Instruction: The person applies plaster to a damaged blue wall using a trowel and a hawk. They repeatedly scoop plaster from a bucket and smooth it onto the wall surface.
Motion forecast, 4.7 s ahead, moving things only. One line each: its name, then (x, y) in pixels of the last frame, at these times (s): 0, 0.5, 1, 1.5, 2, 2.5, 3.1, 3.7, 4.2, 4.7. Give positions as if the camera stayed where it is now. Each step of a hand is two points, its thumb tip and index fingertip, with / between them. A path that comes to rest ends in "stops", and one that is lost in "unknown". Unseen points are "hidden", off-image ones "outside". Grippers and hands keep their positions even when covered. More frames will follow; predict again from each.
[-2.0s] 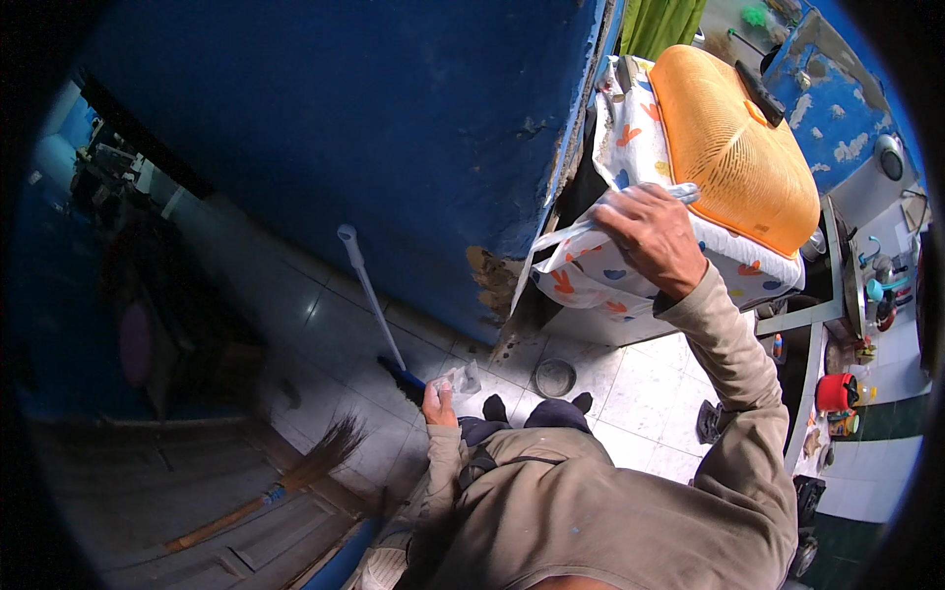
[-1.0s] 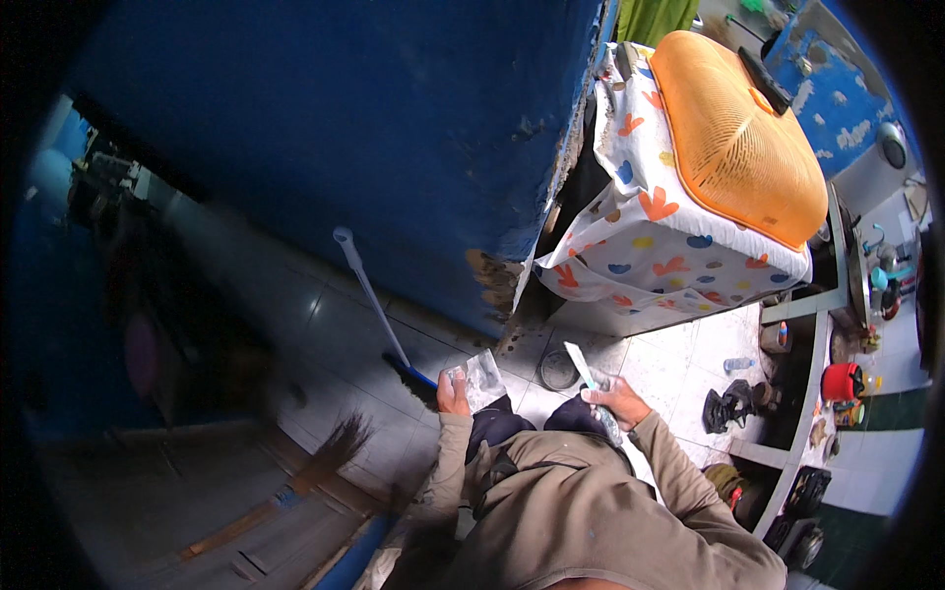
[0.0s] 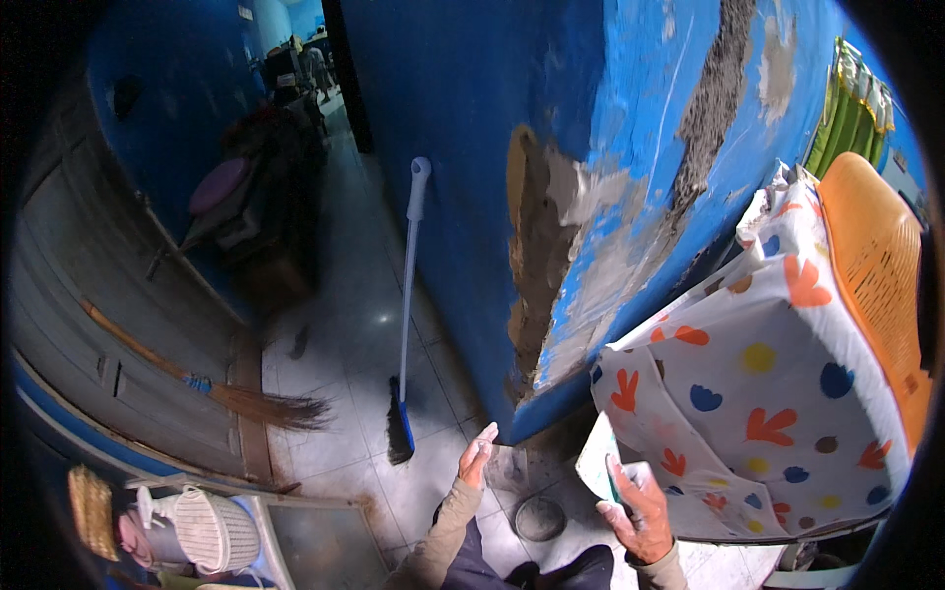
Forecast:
green-stained putty knife: (605, 469) (592, 465) (567, 524) (591, 514) (560, 525) (553, 527) (548, 524) (538, 519) stops
square metal plaster hawk: (503, 465) (492, 455) (510, 498) (515, 471) (491, 518) (495, 528) (496, 526) (492, 522) (486, 517) (474, 528)
left hand: (487, 446)/(495, 443) (473, 446)/(477, 442) (514, 473)/(519, 469) (545, 465)/(538, 456) (512, 507)/(513, 493) (511, 511)/(515, 499) (510, 512)/(517, 499) (502, 503)/(502, 488) (493, 494)/(487, 490) (478, 512)/(478, 511)
right hand: (601, 507)/(611, 463) (593, 497)/(597, 469) (569, 535)/(574, 526) (600, 524)/(602, 511) (562, 530)/(566, 529) (552, 529)/(557, 533) (551, 530)/(555, 532) (545, 528)/(548, 530) stops

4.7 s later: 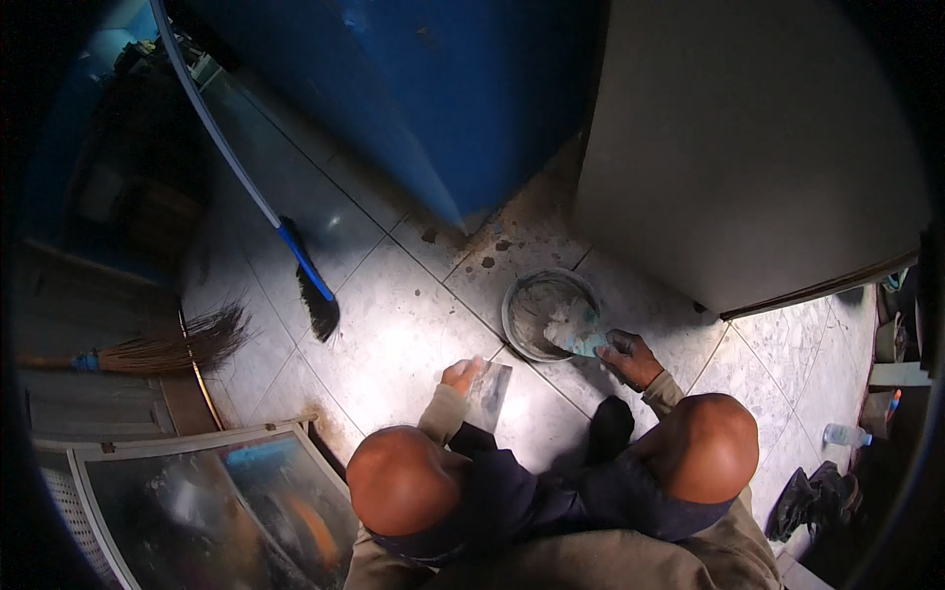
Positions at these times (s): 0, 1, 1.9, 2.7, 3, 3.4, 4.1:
green-stained putty knife: (582, 335) (588, 320) (590, 307) (581, 320) (576, 294) (609, 287) (531, 30)
square metal plaster hawk: (486, 394) (532, 334) (517, 315) (514, 311) (516, 317) (490, 310) (309, 265)
left hand: (480, 364)/(482, 363) (513, 315)/(507, 304) (488, 294)/(487, 281) (485, 291)/(488, 283) (491, 289)/(490, 278) (454, 287)/(456, 278) (272, 253)/(290, 220)
right hand: (602, 348)/(605, 352) (611, 328)/(615, 315) (632, 333)/(601, 311) (611, 343)/(593, 318) (639, 302)/(595, 290) (653, 312)/(629, 285) (542, 54)/(536, 26)

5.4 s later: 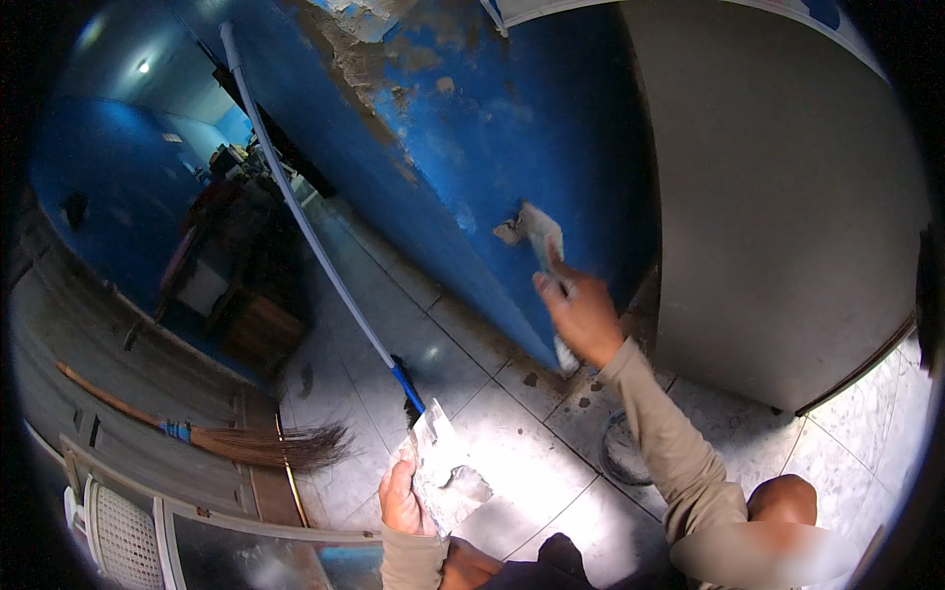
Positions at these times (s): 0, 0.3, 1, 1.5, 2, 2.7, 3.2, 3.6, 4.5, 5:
green-stained putty knife: (546, 251) (528, 298) (566, 283) (508, 298) (541, 291) (543, 263) (544, 265) (581, 234) (505, 250) (544, 242)
square metal plaster hawk: (447, 469) (458, 456) (465, 454) (451, 450) (463, 457) (457, 452) (450, 464) (458, 455) stops
left hand: (408, 456)/(422, 429) (420, 441)/(433, 419) (428, 438)/(441, 415) (419, 441)/(436, 413) (428, 447)/(442, 421) (417, 441)/(429, 414) (415, 450)/(428, 423) (420, 441)/(434, 414) stops
right hand: (536, 283)/(547, 246) (538, 330)/(539, 283) (559, 307)/(568, 275) (516, 328)/(522, 290) (539, 330)/(544, 286) (538, 306)/(546, 252) (532, 308)/(546, 263) (605, 249)/(584, 233) (489, 286)/(505, 258) (578, 279)/(557, 240)

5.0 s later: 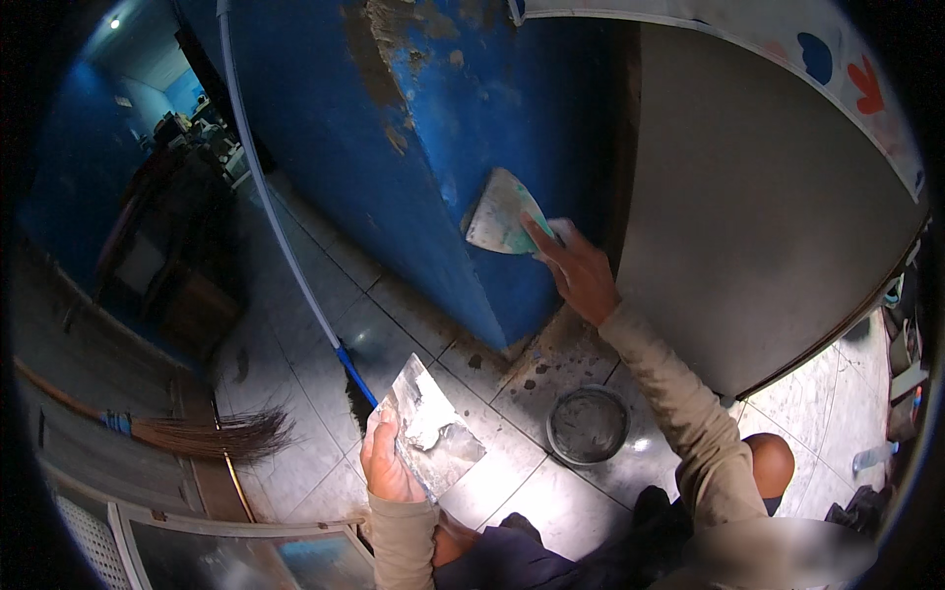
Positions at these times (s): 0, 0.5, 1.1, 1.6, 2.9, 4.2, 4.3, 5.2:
green-stained putty knife: (512, 221) (508, 207) (487, 315) (577, 391) (665, 284) (564, 201) (559, 219) (558, 337)
square metal plaster hawk: (430, 428) (437, 424) (422, 438) (415, 378) (425, 386) (403, 341) (404, 339) (390, 333)
left hand: (390, 417)/(401, 389) (395, 414)/(402, 384) (370, 427)/(374, 398) (378, 374)/(387, 350) (388, 394)/(386, 372) (356, 336)/(364, 313) (357, 328)/(365, 306) (349, 328)/(363, 318)
right hand: (541, 259)/(527, 219) (518, 265)/(518, 222) (510, 342)/(506, 313) (593, 419)/(584, 398) (670, 311)/(677, 252) (583, 256)/(568, 191) (597, 280)/(574, 207) (605, 378)/(573, 331)

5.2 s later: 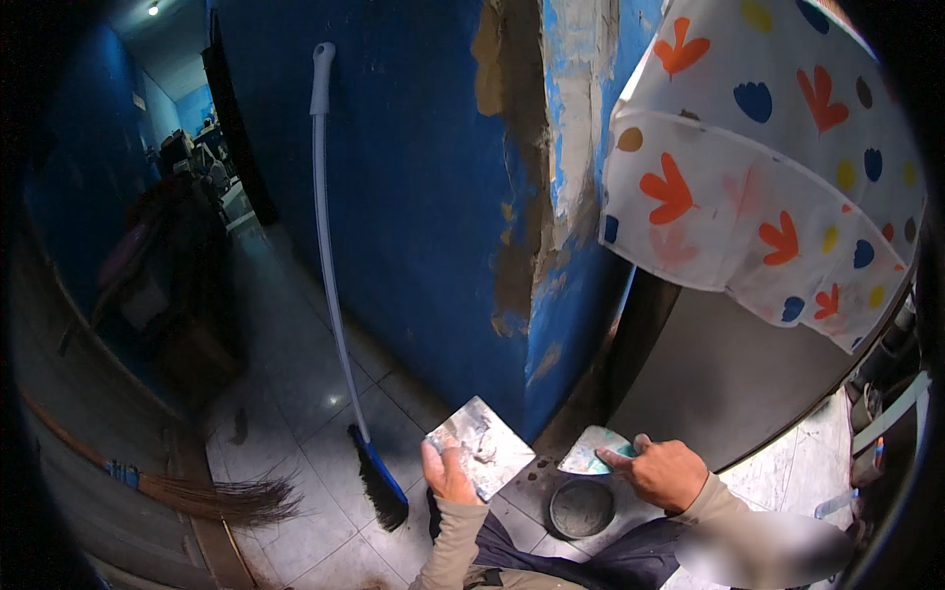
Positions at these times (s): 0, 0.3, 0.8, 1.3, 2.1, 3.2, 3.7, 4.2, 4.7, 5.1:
green-stained putty knife: (600, 453) (657, 401) (705, 248) (662, 254) (620, 316) (630, 274) (592, 249) (598, 269) (615, 277) (645, 267)
square metal plaster hawk: (481, 447) (497, 439) (473, 452) (459, 460) (455, 474) (461, 475) (454, 476) (461, 470) (458, 475) (457, 476)
left hand: (449, 442)/(456, 433) (463, 435)/(466, 421) (444, 448)/(445, 431) (433, 457)/(438, 440) (430, 467)/(434, 448) (434, 472)/(437, 455) (424, 471)/(430, 457) (432, 467)/(435, 450) (432, 472)/(436, 455) (431, 475)/(431, 456)
right hand: (628, 477)/(608, 449) (677, 431)/(658, 417) (710, 302)/(692, 268) (672, 301)/(662, 316) (611, 358)/(631, 303) (635, 321)/(629, 261) (602, 286)/(590, 233) (602, 322)/(605, 265) (615, 335)/(619, 278) (655, 319)/(652, 277)

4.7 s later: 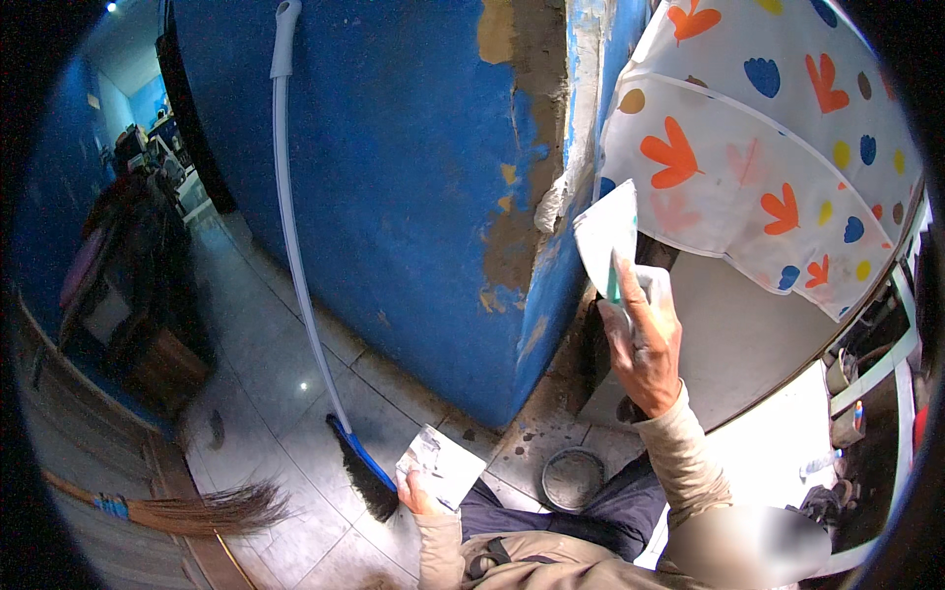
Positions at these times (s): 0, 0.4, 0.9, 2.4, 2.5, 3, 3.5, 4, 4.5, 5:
green-stained putty knife: (608, 248) (644, 237) (657, 195) (609, 155) (606, 149) (625, 154) (569, 283) (564, 273) (564, 259) (599, 285)
right hand: (607, 309)/(618, 250) (653, 291)/(657, 248) (703, 233)/(663, 201) (675, 201)/(622, 172) (677, 192)/(622, 165) (695, 209)/(648, 168) (631, 334)/(582, 291) (622, 324)/(578, 277) (617, 317)/(581, 260) (625, 334)/(617, 291)

